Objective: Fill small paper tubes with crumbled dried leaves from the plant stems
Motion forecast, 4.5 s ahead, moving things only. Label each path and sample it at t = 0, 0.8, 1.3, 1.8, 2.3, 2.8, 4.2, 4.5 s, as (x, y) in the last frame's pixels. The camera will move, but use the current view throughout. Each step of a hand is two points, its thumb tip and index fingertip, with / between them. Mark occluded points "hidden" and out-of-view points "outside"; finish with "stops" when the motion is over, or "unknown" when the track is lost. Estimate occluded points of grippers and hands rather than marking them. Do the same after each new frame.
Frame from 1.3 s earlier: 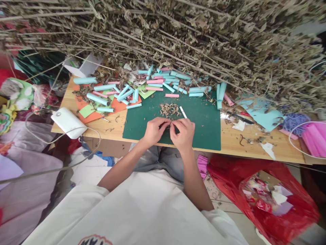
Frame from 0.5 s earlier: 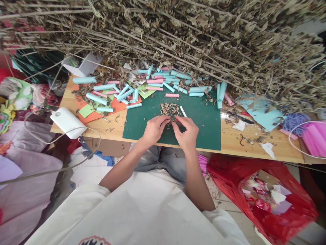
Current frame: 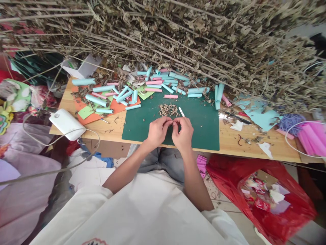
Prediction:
crumbled dried leaf bits: (172, 122) (172, 122) (172, 121) (169, 113) (169, 107) (170, 106) (172, 116) (172, 117)
left hand: (171, 121)/(173, 123) (170, 121)/(172, 123) (169, 121)/(172, 122) (159, 117)/(163, 108) (163, 108)/(169, 101) (165, 108)/(167, 104) (168, 116)/(168, 117) (170, 118)/(172, 115)
right hand: (175, 122)/(173, 123) (173, 124)/(171, 123) (177, 122)/(175, 118) (179, 116)/(174, 110) (177, 108)/(173, 107) (178, 106)/(177, 106) (177, 115)/(173, 115) (175, 117)/(171, 116)

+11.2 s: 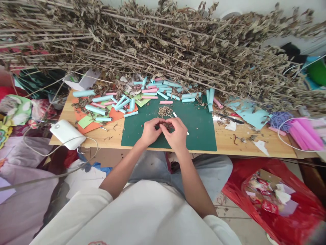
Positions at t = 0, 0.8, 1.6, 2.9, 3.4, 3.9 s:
crumbled dried leaf bits: (166, 125) (166, 122) (168, 124) (166, 112) (164, 112) (164, 120)
left hand: (163, 124)/(166, 121) (166, 123)/(166, 120) (165, 122)/(166, 123) (157, 120)/(161, 120) (154, 120)/(158, 120) (165, 121)/(164, 118)
right hand: (163, 123)/(165, 122) (168, 123)/(166, 120) (172, 122)/(169, 124) (174, 115)/(171, 116) (173, 113)/(171, 114) (165, 121)/(163, 120)

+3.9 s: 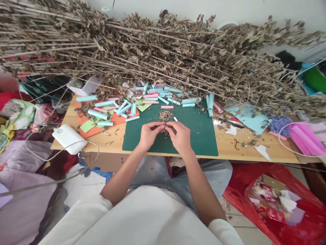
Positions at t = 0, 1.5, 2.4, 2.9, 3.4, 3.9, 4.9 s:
right hand: (167, 126)/(164, 125) (169, 130)/(165, 125) (169, 129)/(166, 128) (168, 129)/(166, 129) (169, 130)/(165, 130) (171, 129)/(170, 123) (173, 129)/(169, 126)

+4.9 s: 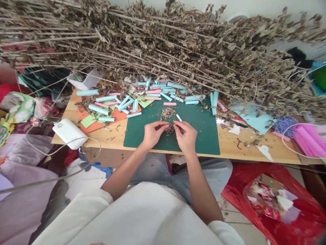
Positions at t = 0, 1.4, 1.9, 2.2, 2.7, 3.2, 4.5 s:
crumbled dried leaf bits: (171, 126) (172, 126) (171, 127) (171, 126) (170, 126) (169, 114) (170, 123)
left hand: (169, 125)/(168, 124) (170, 125)/(172, 125) (169, 126)/(172, 126) (169, 127)/(171, 128) (162, 121)/(165, 117) (162, 119)/(164, 115) (171, 124)/(170, 121)
right hand: (176, 126)/(172, 123) (175, 126)/(171, 125) (173, 127)/(169, 126) (175, 127)/(170, 127) (177, 118)/(176, 114) (178, 110)/(176, 110) (172, 124)/(170, 123)

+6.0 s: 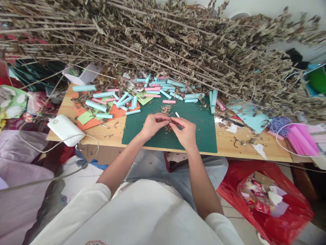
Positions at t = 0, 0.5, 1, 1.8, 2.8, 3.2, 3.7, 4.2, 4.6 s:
right hand: (171, 123)/(169, 118) (173, 123)/(170, 124) (179, 122)/(176, 121) (174, 124)/(171, 125) (176, 122)/(174, 123) (178, 123)/(175, 122) (173, 124)/(169, 121) (175, 124)/(171, 124) (177, 125)/(173, 125)

